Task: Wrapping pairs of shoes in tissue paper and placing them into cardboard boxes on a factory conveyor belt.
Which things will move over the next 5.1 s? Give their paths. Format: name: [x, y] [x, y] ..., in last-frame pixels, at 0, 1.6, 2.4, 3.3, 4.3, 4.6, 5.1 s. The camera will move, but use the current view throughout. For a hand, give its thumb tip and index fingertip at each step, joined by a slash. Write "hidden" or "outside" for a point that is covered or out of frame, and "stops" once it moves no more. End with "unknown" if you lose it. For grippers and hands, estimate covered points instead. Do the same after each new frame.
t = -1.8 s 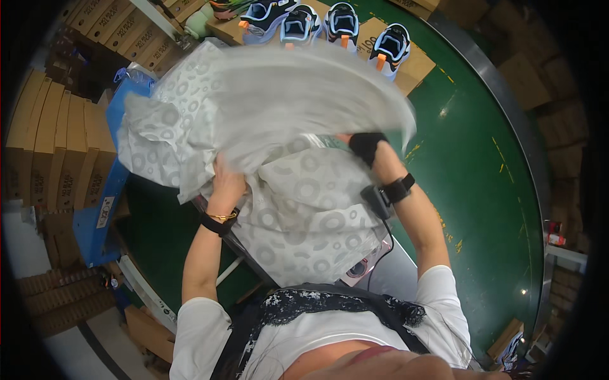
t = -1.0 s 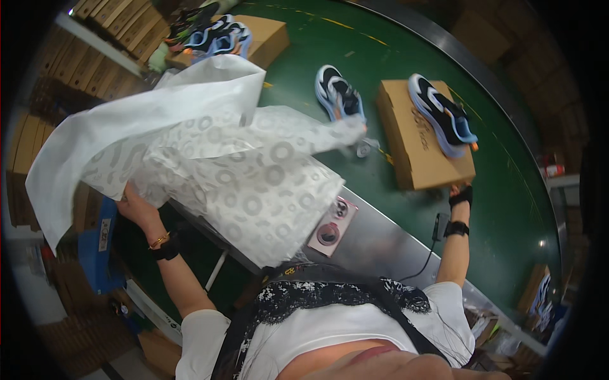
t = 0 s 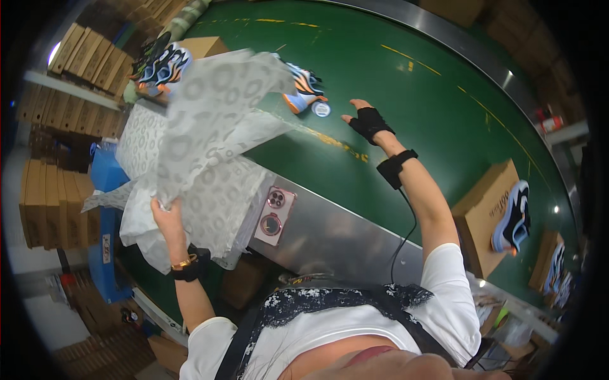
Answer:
brown cardboard shoebox: [485, 218] [485, 218] [500, 227] [492, 270] stops
black and blue sneaker: [303, 88] [303, 88] [303, 88] [303, 88] [303, 88] [303, 88] [366, 251]
black and blue sneaker: [512, 218] [412, 246] [403, 262] stops
white patterned tissue sheet: [205, 128] [358, 167] [388, 179] [431, 168] [463, 177] [476, 203] [475, 198]
left hand: [173, 197]/[164, 192] [370, 193]/[369, 188] [406, 210]/[417, 199] [421, 183]/[438, 177] [431, 215]/[445, 185] [375, 156]/[354, 142] [385, 172]/[382, 166]
right hand: [346, 118]/[354, 102] [418, 271]/[425, 260] [492, 266]/[498, 260] [468, 296]/[468, 294] [519, 219]/[517, 223] [516, 255]/[508, 262] [366, 291]/[378, 288]

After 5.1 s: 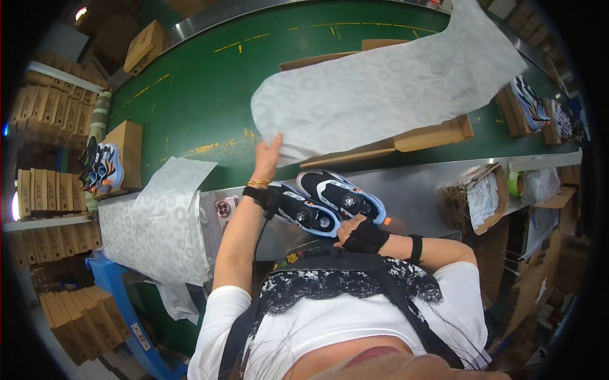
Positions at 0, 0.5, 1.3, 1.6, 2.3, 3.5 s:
black and blue sneaker: [305, 211] [297, 211] [412, 71] [318, 108] hidden hidden
black and blue sneaker: [344, 196] [344, 196] [344, 196] [344, 196] [344, 196] [288, 98]
white patterned tissue sheet: [381, 95] [334, 101] [335, 99] [340, 98] [335, 101] [336, 104]
left hand: [280, 135]/[279, 133] [245, 140]/[240, 139] [226, 144]/[219, 146] [217, 123]/[216, 122] [319, 154]/[310, 134] [283, 108]/[302, 116]
right hand: [339, 246]/[348, 237] [336, 233]/[331, 226] [438, 105]/[430, 99] [320, 129]/[329, 129] [404, 174]/[411, 153] [347, 178]/[346, 184]

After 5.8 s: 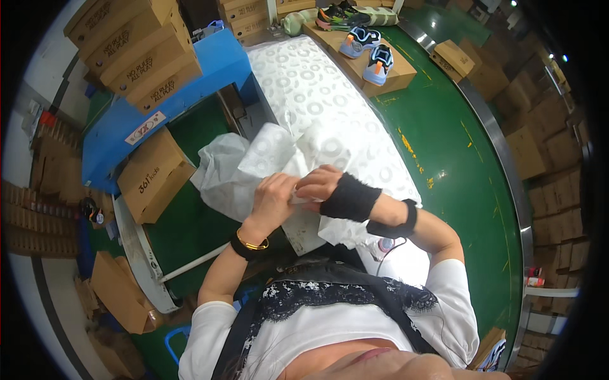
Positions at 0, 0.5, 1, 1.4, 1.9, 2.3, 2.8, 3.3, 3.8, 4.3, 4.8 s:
brown cardboard shoebox: [379, 65] [367, 67] [393, 90] [449, 165] [469, 273] [475, 267] [476, 267] [476, 267] [484, 266] [501, 294] [501, 294]
black and blue sneaker: [359, 41] [349, 44] [382, 66] [449, 140] [489, 257] [486, 252] [485, 253] [406, 290] [402, 294] stops
black and blue sneaker: [379, 65] [369, 67] [415, 86] [475, 173] [488, 292] [487, 285] [493, 270] [427, 271] [425, 277] stops
white patterned tissue sheet: [281, 171] [168, 193] [181, 170] [184, 164] [209, 163] [246, 150] [399, 179] [403, 199] [387, 209] [416, 222] [443, 220]
left hand: [294, 196]/[293, 177] [170, 237]/[165, 238] [176, 218]/[172, 222] [189, 196]/[183, 199] [212, 179]/[201, 175] [239, 173]/[223, 164] [352, 192]/[359, 174] [416, 223]/[429, 207] [429, 221]/[429, 210] [427, 249]/[440, 244] [456, 229]/[464, 221]
right hand: [314, 197]/[308, 189] [360, 96]/[367, 94] [395, 117]/[400, 113] [457, 209]/[460, 201] [462, 290]/[464, 286] [484, 309]/[482, 310] [485, 268]/[489, 270] [415, 296]/[421, 292] [449, 264]/[465, 258] [450, 360]/[450, 359] [442, 365]/[444, 366]

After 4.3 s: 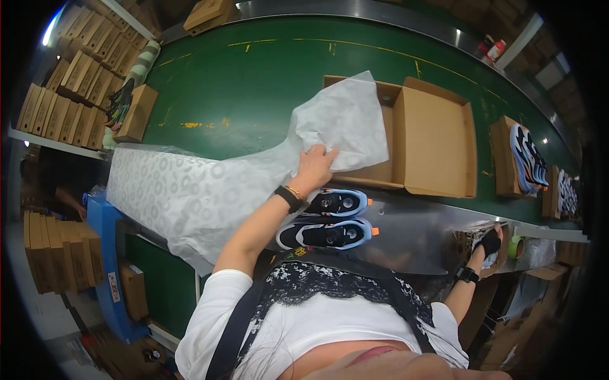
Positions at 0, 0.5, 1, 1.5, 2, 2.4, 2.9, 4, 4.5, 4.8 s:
brown cardboard shoebox: [400, 136] [400, 136] [400, 136] [400, 136] [400, 136] [400, 136] [400, 136] [356, 130] [327, 120] [319, 123]
black and blue sneaker: [324, 234] [324, 234] [324, 234] [324, 234] [320, 237] [329, 177] hidden hidden hidden hidden
black and blue sneaker: [330, 202] [330, 202] [330, 202] [330, 202] [330, 202] [330, 202] [334, 205] [336, 126] hidden hidden
white patterned tissue sheet: [285, 161] [283, 143] [343, 106] [404, 123] [396, 131] [380, 127] [371, 127] [371, 127] hidden hidden
left hand: [325, 169]/[336, 151] [308, 132]/[309, 117] [353, 132]/[373, 113] [313, 140]/[294, 119] [296, 135]/[299, 135] [271, 139]/[267, 138] [344, 190]/[331, 152] [336, 129]/[346, 141] [293, 143]/[294, 151] [289, 141]/[303, 144]
right hand: [496, 225]/[495, 223] [494, 235]/[498, 234] [414, 153]/[426, 133] [494, 161]/[492, 178] [365, 238]/[367, 231] [375, 205]/[373, 198] [344, 163]/[344, 147] [383, 181]/[382, 181] [375, 174]/[365, 156] [379, 167]/[364, 146]

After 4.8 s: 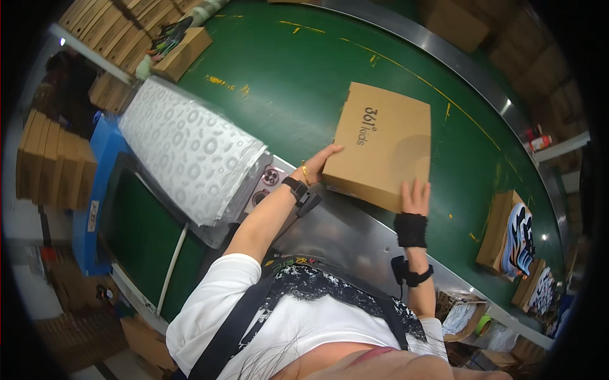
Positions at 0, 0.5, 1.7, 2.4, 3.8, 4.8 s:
brown cardboard shoebox: [381, 145] [200, 174] [101, 201] hidden hidden hidden
brown cardboard shoebox: [183, 53] [183, 53] [183, 53] [190, 40] [318, 58] [445, 168]
black sneaker with orange and green trim: [166, 41] [166, 41] [166, 41] [175, 32] [290, 28] [454, 120]
black sneaker with orange and green trim: [177, 31] [177, 31] [177, 31] [181, 21] [324, 43] [460, 154]
left hand: [340, 146]/[347, 154] [179, 239]/[193, 223] [124, 143]/[108, 135] [123, 151]/[108, 137] [124, 152]/[109, 136] [151, 171]/[147, 168]
right hand: [409, 206]/[404, 182] [391, 194]/[398, 165] [217, 49]/[219, 49] [197, 54]/[199, 52] [359, 66]/[357, 72] [450, 163]/[458, 163]

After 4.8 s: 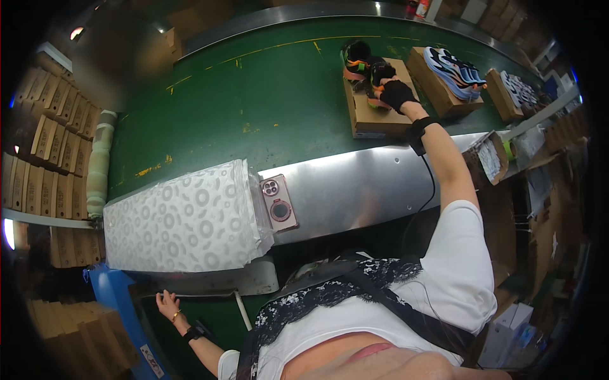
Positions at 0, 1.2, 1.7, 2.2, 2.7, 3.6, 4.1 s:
brown cardboard shoebox: [379, 103] [368, 104] [414, 102] [373, 111] stops
black sneaker with orange and green trim: [356, 62] [371, 203] stops
black sneaker with orange and green trim: [381, 83] [381, 176] stops
white patterned tissue sheet: [181, 220] [181, 220] [181, 220] [181, 220] [179, 236] [192, 220] [269, 136]
left hand: [164, 291]/[159, 291] [356, 121]/[338, 106] [426, 105]/[402, 93] [343, 158]/[329, 151] [212, 218]/[201, 218] [181, 186]/[181, 186] [325, 75]/[323, 77]
right hand: [379, 95]/[384, 90] [401, 206]/[398, 205] [433, 126]/[434, 108] [472, 163]/[476, 159] [453, 153]/[454, 153] [471, 147]/[470, 148] [420, 108]/[417, 99]

